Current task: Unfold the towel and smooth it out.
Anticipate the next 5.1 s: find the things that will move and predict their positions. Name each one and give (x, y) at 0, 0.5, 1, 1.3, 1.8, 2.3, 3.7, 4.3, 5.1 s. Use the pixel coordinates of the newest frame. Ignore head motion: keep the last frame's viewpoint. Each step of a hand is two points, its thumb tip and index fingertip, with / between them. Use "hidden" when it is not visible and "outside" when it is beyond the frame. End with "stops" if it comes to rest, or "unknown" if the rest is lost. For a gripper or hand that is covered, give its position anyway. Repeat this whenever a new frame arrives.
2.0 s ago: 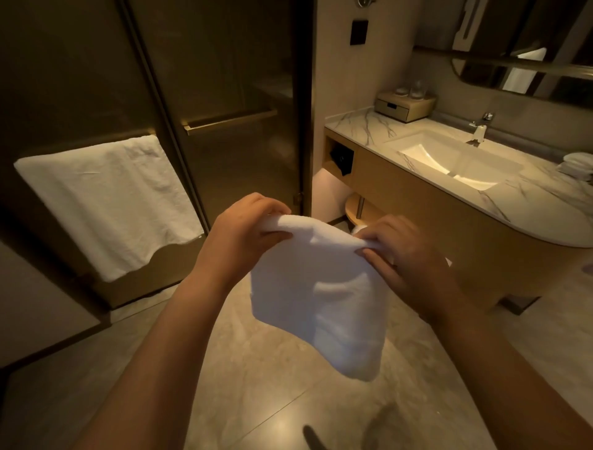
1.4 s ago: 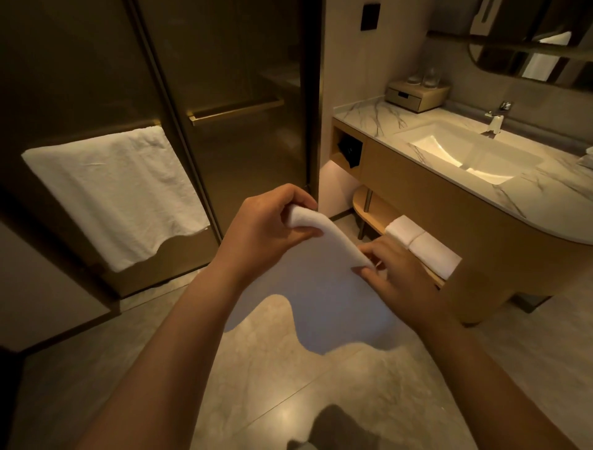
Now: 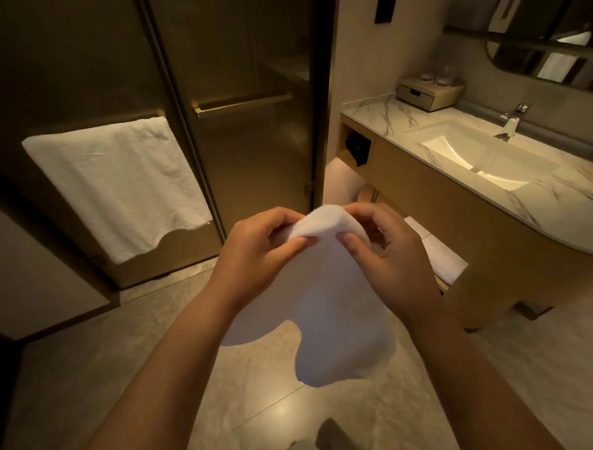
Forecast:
white towel: (326, 292) (335, 274) (336, 273) (315, 275) (312, 279) (316, 271) (301, 292) (299, 299) (313, 291)
left hand: (314, 235)/(313, 218) (303, 241)/(302, 224) (294, 240)/(292, 227) (303, 236)/(303, 223) (311, 237)/(307, 224) (311, 234)/(308, 217) (293, 222)/(301, 218) (296, 223)/(303, 220) (246, 213)/(256, 215)
right hand: (341, 229)/(341, 210) (360, 207)/(363, 187) (375, 207)/(378, 188) (350, 246)/(344, 225) (326, 242)/(329, 218) (334, 235)/(329, 209) (282, 270)/(302, 229) (303, 253)/(308, 234) (385, 228)/(380, 218)

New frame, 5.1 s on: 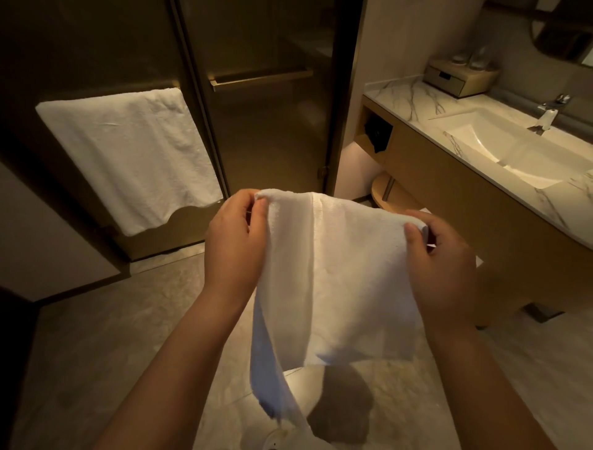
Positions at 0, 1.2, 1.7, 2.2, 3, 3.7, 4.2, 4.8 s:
white towel: (329, 283) (315, 302) (327, 279) (323, 287) (355, 277) (338, 285) (343, 296) (346, 302)
left hand: (263, 195)/(273, 199) (306, 228)/(308, 227) (323, 229)/(326, 230) (321, 215)/(324, 216) (335, 219)/(338, 222) (320, 238)/(328, 230) (344, 240)/(351, 231) (321, 243)/(329, 234)
right hand: (412, 222)/(407, 210) (324, 223)/(322, 217) (361, 200)/(354, 194) (345, 231)/(351, 209) (399, 223)/(397, 209) (377, 217)/(367, 214) (360, 241)/(353, 231) (353, 243)/(349, 216)

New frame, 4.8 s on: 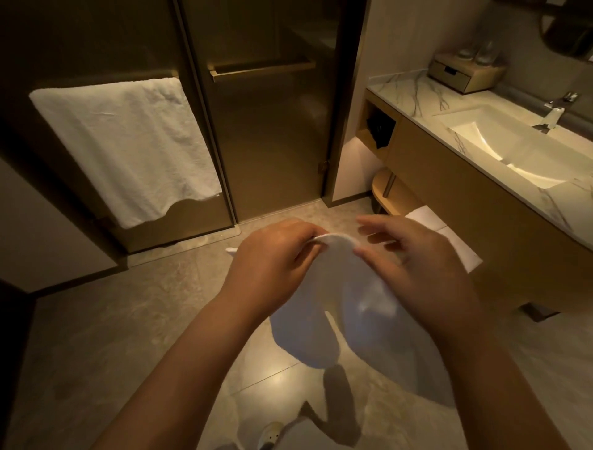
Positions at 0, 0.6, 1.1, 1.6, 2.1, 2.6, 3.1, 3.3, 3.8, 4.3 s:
white towel: (347, 306) (313, 324) (322, 313) (314, 312) (312, 309) (318, 309) (317, 314) (318, 311) (316, 307) (302, 314)
left hand: (323, 244)/(331, 234) (324, 252)/(330, 235) (322, 253)/(327, 240) (313, 244)/(312, 228) (325, 234)/(324, 226) (337, 244)/(342, 225) (287, 234)/(291, 228) (271, 234)/(276, 232) (228, 235)/(232, 236) (228, 240)/(233, 248)
right hand: (356, 245)/(352, 216) (347, 242)/(336, 233) (339, 250)/(330, 234) (343, 237)/(335, 228) (345, 231)/(340, 217) (354, 223)/(349, 225) (404, 238)/(406, 231) (414, 246)/(416, 241) (426, 258)/(425, 257) (420, 262)/(419, 260)

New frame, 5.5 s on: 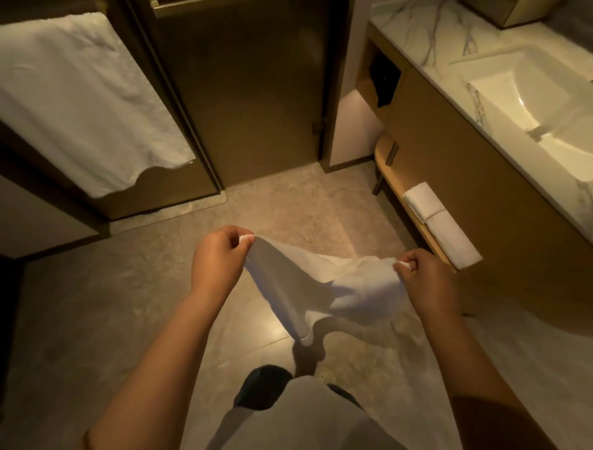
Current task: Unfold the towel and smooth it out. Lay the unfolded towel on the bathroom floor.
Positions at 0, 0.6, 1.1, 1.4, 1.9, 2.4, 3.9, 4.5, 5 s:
white towel: (317, 286) (286, 222) (282, 156) (296, 138) (291, 134) (275, 132) (279, 205) stops
left hand: (250, 233)/(254, 235) (228, 171)/(231, 173) (232, 135)/(235, 137) (248, 125)/(248, 127) (249, 117)/(250, 119) (236, 120)/(235, 121) (271, 218)/(271, 215) (274, 218)/(273, 217) (269, 219)/(268, 218)
right hand: (396, 264)/(398, 262) (354, 186)/(350, 188) (340, 143)/(338, 145) (344, 124)/(345, 125) (329, 106)/(327, 108) (310, 114)/(310, 113) (309, 201)/(308, 200) (307, 202)/(309, 204) (301, 201)/(303, 203)

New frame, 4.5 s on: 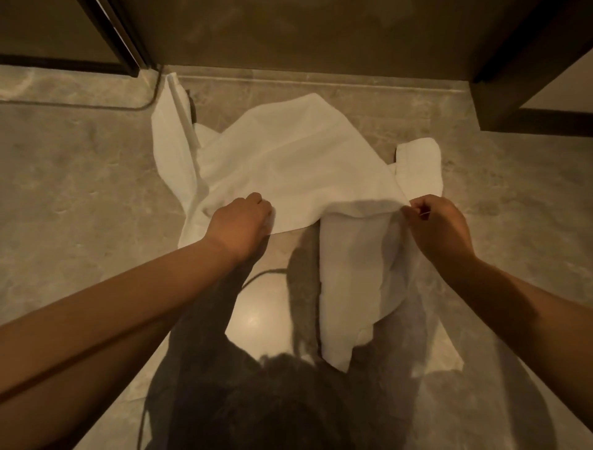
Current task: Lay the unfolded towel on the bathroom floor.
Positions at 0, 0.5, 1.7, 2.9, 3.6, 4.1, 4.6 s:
white towel: (306, 190) (297, 195) (265, 224) (261, 241) (262, 247) (255, 272) (263, 273)
left hand: (267, 220)/(264, 215) (245, 222)/(244, 217) (264, 284)/(277, 232) (213, 335)/(246, 289) (270, 307)/(279, 243) (263, 340)/(272, 272) (305, 255)/(305, 208)
right hand: (405, 206)/(406, 215) (396, 203)/(397, 211) (339, 297)/(348, 241) (365, 273)/(364, 243) (363, 289)/(367, 230) (371, 328)/(367, 259) (385, 240)/(382, 203)

